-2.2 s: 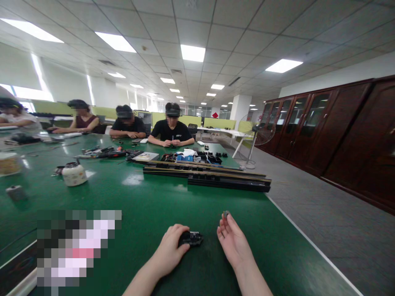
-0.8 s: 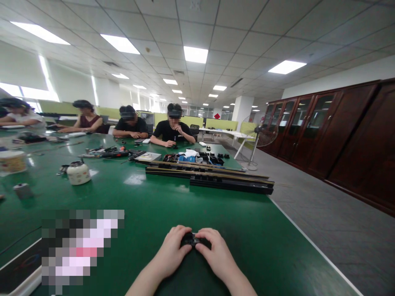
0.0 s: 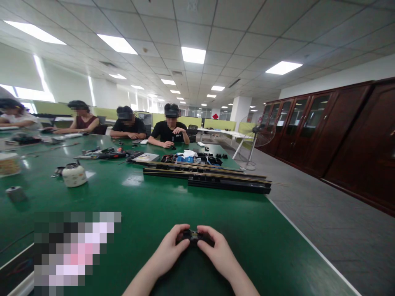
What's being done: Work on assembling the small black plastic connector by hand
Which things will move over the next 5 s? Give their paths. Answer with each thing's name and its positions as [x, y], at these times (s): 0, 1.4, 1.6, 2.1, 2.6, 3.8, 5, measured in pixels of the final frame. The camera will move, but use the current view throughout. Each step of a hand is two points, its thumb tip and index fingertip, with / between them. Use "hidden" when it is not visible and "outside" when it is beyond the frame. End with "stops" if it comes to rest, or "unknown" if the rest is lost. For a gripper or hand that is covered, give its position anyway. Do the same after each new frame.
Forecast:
left hand: [188, 241]/[191, 228] [191, 231]/[190, 226] [190, 230]/[190, 226] [191, 232]/[192, 225] stops
right hand: [199, 242]/[197, 228] [201, 233]/[196, 229] [200, 236]/[196, 229] [198, 239]/[192, 232] [200, 238]/[199, 222] [206, 228]/[194, 233] [196, 237]/[194, 231]

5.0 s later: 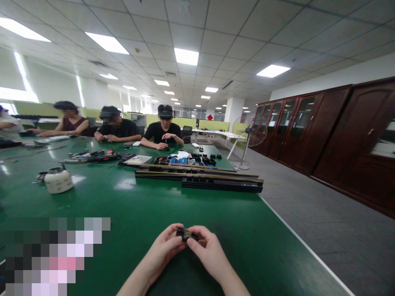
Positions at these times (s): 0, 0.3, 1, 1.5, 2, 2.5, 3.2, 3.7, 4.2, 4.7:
small gray connector cover: [186, 232] [187, 232] [187, 238] [197, 225] [207, 220] [214, 217] [196, 225] [186, 236] stops
right hand: [187, 239]/[186, 233] [188, 240]/[186, 235] [189, 242]/[186, 236] [199, 226]/[198, 222] [210, 220]/[209, 215] [217, 218]/[215, 216] [198, 228]/[197, 222] [190, 244]/[186, 240] [191, 242]/[186, 239] [193, 240]/[188, 236]

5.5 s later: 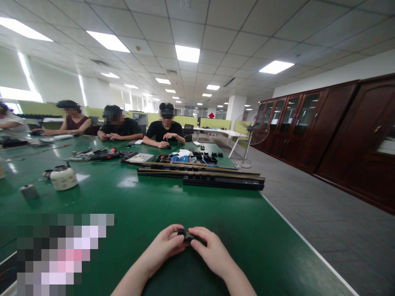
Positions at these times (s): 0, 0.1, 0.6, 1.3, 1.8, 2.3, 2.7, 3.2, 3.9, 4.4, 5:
small gray connector cover: [188, 233] [188, 232] [187, 234] [186, 235] [187, 235] [186, 236] [187, 236] [188, 235] [187, 236] [188, 235] [200, 223]
left hand: [186, 236]/[184, 230] [184, 234]/[184, 229] [185, 237]/[186, 226] [181, 238]/[184, 228] [181, 239]/[185, 230] [181, 239]/[185, 230] [181, 240]/[185, 231] [182, 245]/[185, 230] [181, 250]/[186, 233] [181, 248]/[186, 233] [181, 245]/[186, 232]
right hand: [192, 242]/[186, 232] [193, 240]/[188, 227] [194, 234]/[189, 233] [198, 235]/[188, 236] [199, 235]/[187, 238] [198, 236]/[187, 239] [199, 235]/[188, 235] [191, 242]/[188, 236] [193, 248]/[188, 240] [194, 243]/[190, 234] [200, 225]/[200, 219]

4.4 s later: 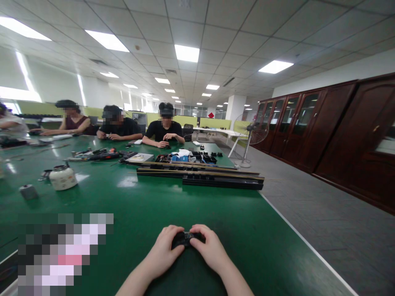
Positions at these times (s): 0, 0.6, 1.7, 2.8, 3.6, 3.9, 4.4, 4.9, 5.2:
black plastic connector body: [185, 239] [186, 239] [185, 238] [184, 239] [187, 230] stops
small gray connector cover: [188, 234] [199, 222] [203, 219] [186, 234] [187, 227] stops
left hand: [180, 247]/[186, 232] [181, 244]/[185, 231] [181, 244]/[186, 230] [180, 243]/[185, 231] [183, 229]/[183, 224] [183, 229]/[184, 225] stops
right hand: [193, 242]/[189, 233] [199, 224]/[200, 218] [203, 220]/[204, 215] [191, 246]/[186, 235] [188, 233]/[189, 227] [190, 232]/[187, 228] [191, 232]/[186, 229] [189, 237]/[184, 232] [189, 237]/[184, 231]

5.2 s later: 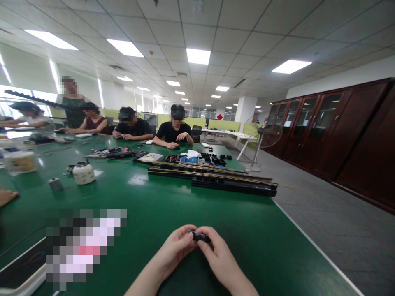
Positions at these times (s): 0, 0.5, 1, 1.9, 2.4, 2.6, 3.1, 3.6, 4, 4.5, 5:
small gray connector cover: [198, 233] [198, 232] [199, 231] [198, 231] [198, 231] [199, 233] [211, 224] [223, 218] [226, 216] [216, 221] [205, 228]
left hand: [194, 234]/[196, 229] [193, 234]/[195, 228] [194, 235]/[194, 227] [196, 241]/[195, 227] [196, 240]/[196, 229] [196, 239]/[196, 228] [195, 238]/[196, 228] [194, 237]/[195, 227] [193, 238]/[194, 225] [194, 240]/[195, 225] [197, 243]/[198, 228]
right hand: [200, 241]/[195, 234] [200, 242]/[196, 228] [200, 240]/[198, 227] [202, 241]/[197, 235] [202, 242]/[198, 235] [203, 239]/[198, 232] [212, 226]/[212, 220] [225, 220]/[224, 214] [230, 220]/[230, 214] [218, 223]/[216, 219] [206, 234]/[205, 224]

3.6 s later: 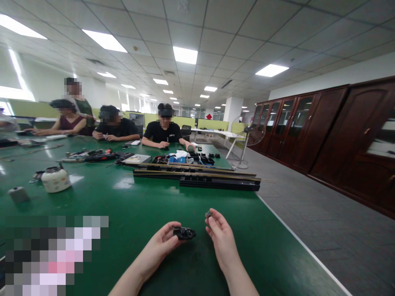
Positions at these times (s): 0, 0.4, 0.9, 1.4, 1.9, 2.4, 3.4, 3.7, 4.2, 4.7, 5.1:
black plastic connector body: [184, 234] [184, 233] [184, 233] [184, 235] [184, 236] [184, 237] [182, 242] stops
small gray connector cover: [208, 215] [211, 213] [202, 218] [190, 226] [186, 232] [184, 232] [184, 237] stops
left hand: [179, 236]/[181, 226] [179, 237]/[181, 224] [179, 239]/[181, 224] [181, 241]/[184, 227] [181, 238]/[181, 226] [182, 240]/[183, 228] [177, 248]/[181, 237] [178, 245]/[182, 234] [177, 245]/[181, 231] [176, 245]/[181, 232] [177, 249]/[182, 232]
right hand: [210, 216]/[210, 211] [214, 216]/[215, 210] [203, 220]/[202, 216] [191, 232]/[191, 222] [189, 240]/[185, 233] [188, 243]/[185, 236] [189, 250]/[183, 244] [191, 249]/[184, 239] [191, 246]/[185, 236] [189, 244]/[187, 232] [187, 247]/[185, 238]

